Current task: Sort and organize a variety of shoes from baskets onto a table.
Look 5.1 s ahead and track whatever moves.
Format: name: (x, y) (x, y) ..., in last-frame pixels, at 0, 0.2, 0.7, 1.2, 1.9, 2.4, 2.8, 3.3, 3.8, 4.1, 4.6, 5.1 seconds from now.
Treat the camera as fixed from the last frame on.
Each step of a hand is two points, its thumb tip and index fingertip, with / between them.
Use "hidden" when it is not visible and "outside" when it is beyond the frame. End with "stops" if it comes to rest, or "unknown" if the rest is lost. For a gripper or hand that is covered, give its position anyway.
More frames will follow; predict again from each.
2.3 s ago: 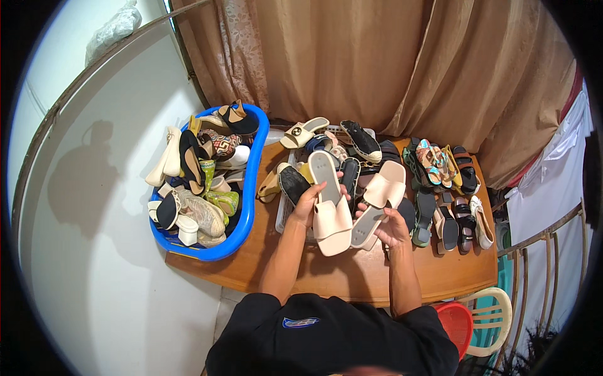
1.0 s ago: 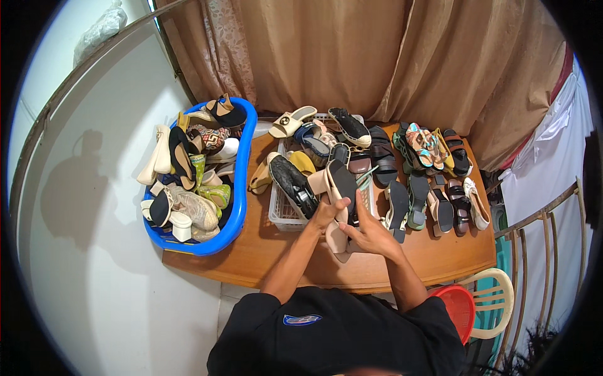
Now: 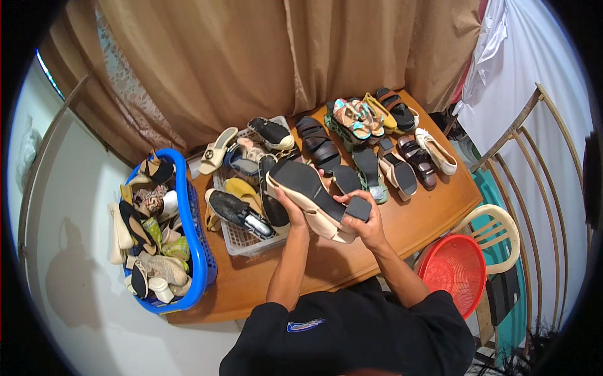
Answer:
beige block-heel mule: (316, 216) (322, 216) (366, 210) (396, 215) (375, 176) (329, 146) (324, 145) (329, 140) hidden hidden hidden hidden
beige block-heel mule: (316, 193) (325, 191) (375, 187) (409, 193) (380, 151) (328, 126) stops
left hand: (273, 187)/(303, 168) (298, 182)/(313, 162) (363, 182)/(372, 173) (398, 190)/(402, 185) (386, 163)/(372, 152) (325, 126)/(323, 127) (317, 136)/(309, 130) (338, 139)/(326, 132) (336, 144)/(331, 136) (299, 157)/(298, 149) (263, 181)/(262, 175) (287, 194)/(274, 187)
right hand: (346, 219)/(351, 195) (353, 225)/(357, 198) (391, 218)/(381, 201) (408, 203)/(398, 197) (381, 162)/(375, 152) (347, 147)/(343, 139) (334, 156)/(334, 147) (345, 156)/(343, 149) (336, 154)/(330, 154) (318, 161)/(312, 156) (310, 172)/(304, 167) (304, 185)/(299, 167)

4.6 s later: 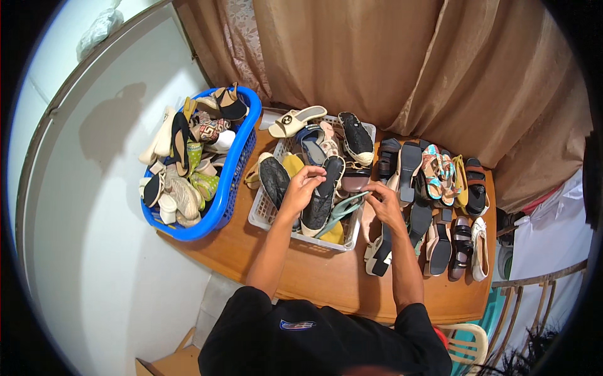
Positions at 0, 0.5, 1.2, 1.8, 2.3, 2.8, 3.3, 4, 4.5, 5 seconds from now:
mint green strappy heeled sandal: hidden hidden hidden hidden hidden hidden hidden (353, 148) (371, 146) (333, 168)
black espadrille with cream toe: (356, 138) (356, 138) (356, 138) (353, 136) (349, 139) (325, 122) (296, 138) stops
black espadrille with cream toe: (322, 196) (326, 194) (297, 172) (298, 178) (297, 176) (297, 177) (300, 188) (297, 189) (297, 190) (257, 217)
brown slide with black strap and gold chain: (355, 176) (355, 176) (355, 176) (355, 176) (355, 176) (329, 162) (305, 171) stops
pale pink flat sandal with cream sole: (329, 140) (329, 140) (329, 140) (329, 140) (329, 140) (329, 140) (329, 140) (329, 140) (338, 149) hidden
left hand: (321, 179)/(324, 172) (334, 202)/(328, 188) (301, 181)/(294, 179) (305, 185)/(297, 178) (303, 187)/(293, 182) (302, 187)/(293, 182) (305, 174)/(288, 162) (300, 177)/(285, 162) (301, 178)/(291, 163) (327, 213)/(320, 166)
right hand: (368, 197)/(365, 190) (355, 206)/(361, 188) (361, 206)/(367, 186) (362, 148)/(384, 137) (347, 156)/(376, 146) (341, 137)/(350, 132) (327, 141)/(334, 149) (357, 158)/(363, 153) (379, 128)/(382, 127) (338, 158)/(343, 146)

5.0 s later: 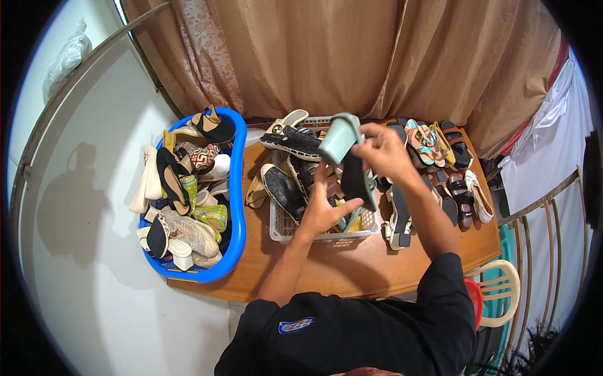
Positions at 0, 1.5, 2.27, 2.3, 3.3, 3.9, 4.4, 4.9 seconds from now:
mint green strappy heeled sandal: (351, 218) (329, 226) (353, 235) (354, 234) (354, 226) (350, 242) (363, 250) (389, 267)
mint green strappy heeled sandal: (351, 160) (385, 184) (375, 224) (376, 224) (377, 203) (352, 223) (375, 237) (403, 255)
left hand: (360, 202)/(336, 162) (312, 197)/(337, 197) (374, 236)/(369, 220) (372, 233)/(369, 220) (325, 196)/(359, 196) (335, 205)/(355, 201) (366, 221)/(383, 216) (403, 241)/(407, 241)
right hand: (355, 149)/(353, 138) (419, 158)/(417, 157) (359, 189)/(362, 180) (353, 192)/(357, 180) (401, 229)/(405, 228) (372, 246)/(378, 244) (379, 249)/(385, 233) (401, 267)/(403, 251)

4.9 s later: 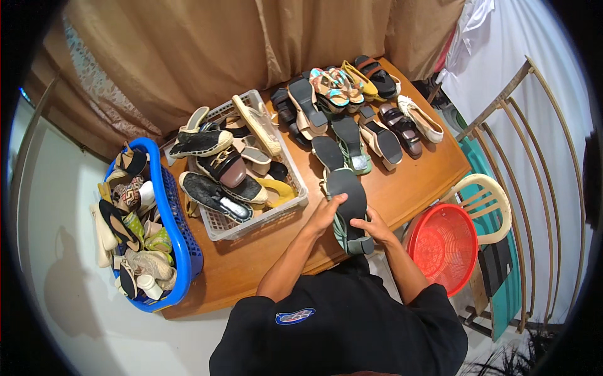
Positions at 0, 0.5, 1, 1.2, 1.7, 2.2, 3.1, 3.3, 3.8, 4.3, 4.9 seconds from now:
mint green strappy heeled sandal: (341, 226) (380, 211) (365, 155) (356, 154) (356, 153) (359, 146) stops
mint green strappy heeled sandal: (349, 209) (384, 196) (367, 139) (358, 139) (361, 139) stops
black espadrille with cream toe: (216, 196) (216, 196) (216, 196) (216, 196) (216, 196) (216, 196) (216, 196) (218, 195) (213, 197) (174, 217) (166, 232)
black espadrille with cream toe: (201, 144) (201, 144) (201, 144) (201, 144) (201, 144) (201, 144) (197, 144) (196, 146) (226, 135) (267, 187) (253, 206)
left hand: (341, 195)/(348, 193) (383, 189)/(382, 185) (363, 137)/(357, 130) (350, 142)/(335, 137) (355, 143)/(333, 138) (294, 148)/(287, 140) (191, 182)/(180, 180) (209, 186)/(193, 188) (202, 187)/(190, 187) (141, 224)/(147, 195) (136, 249)/(138, 215)
right hand: (351, 222)/(349, 204) (387, 205)/(385, 191) (374, 147)/(367, 140) (364, 145)/(364, 138) (370, 134)/(371, 126) (346, 118)/(343, 109) (213, 148)/(216, 123) (214, 158)/(218, 132) (254, 165)/(255, 134) (312, 205)/(293, 188) (301, 223)/(278, 190)

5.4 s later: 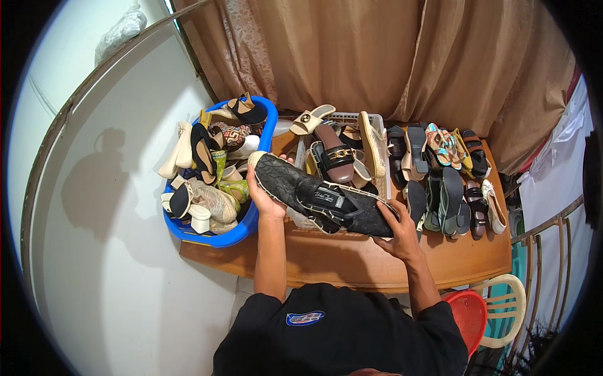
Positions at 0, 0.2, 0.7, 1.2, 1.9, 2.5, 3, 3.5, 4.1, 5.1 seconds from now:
black espadrille with cream toe: (295, 189) (295, 195) (298, 199) (293, 203) (280, 207) (283, 208) (296, 200) (310, 197) (328, 215) (336, 209)
black espadrille with cream toe: (347, 209) (350, 215) (337, 221) (338, 233) (336, 238) (336, 239) (342, 228) (349, 227) (362, 243) (373, 233)
left hand: (246, 166)/(273, 156) (250, 167)/(276, 161) (252, 175)/(275, 168) (250, 186)/(272, 174) (235, 199)/(254, 177) (235, 204)/(257, 180) (252, 188)/(277, 172) (267, 177)/(293, 168) (290, 177)/(307, 181) (289, 178)/(311, 179)
right hand: (378, 239)/(380, 204) (377, 240)/(377, 210) (350, 253)/(361, 220) (346, 260)/(354, 223) (349, 264)/(351, 226) (346, 265)/(348, 227) (346, 254)/(355, 217) (352, 258)/(361, 210) (365, 256)/(373, 227) (378, 226)/(383, 217)

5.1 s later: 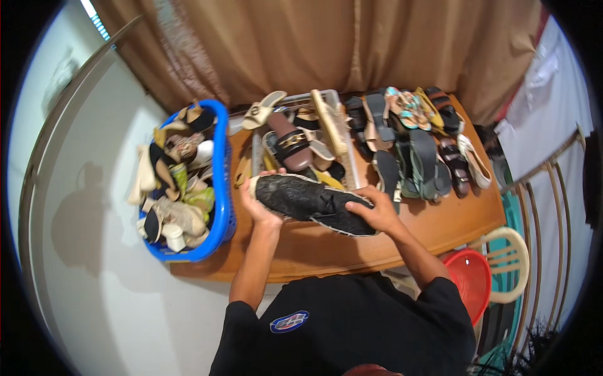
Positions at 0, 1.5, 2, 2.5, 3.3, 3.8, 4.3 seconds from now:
black espadrille with cream toe: (300, 198) (441, 147) (438, 146) (444, 146) stops
black espadrille with cream toe: (345, 215) (442, 181) (439, 179) (449, 173) stops
black espadrille with cream toe: (281, 155) (281, 155) (281, 155) (281, 155) (281, 155) (301, 175) (311, 180)
left hand: (244, 177)/(266, 173) (452, 167)/(442, 157) (449, 169)/(435, 161) (436, 160)/(433, 154) (283, 163)/(284, 158) (294, 172)/(286, 167) (302, 175)/(291, 171)
right hand: (349, 208)/(353, 196) (454, 169)/(449, 168) (452, 167)/(450, 164) (462, 154)/(465, 149) (345, 154)/(341, 146) (307, 158)/(309, 154) (328, 165)/(323, 159)

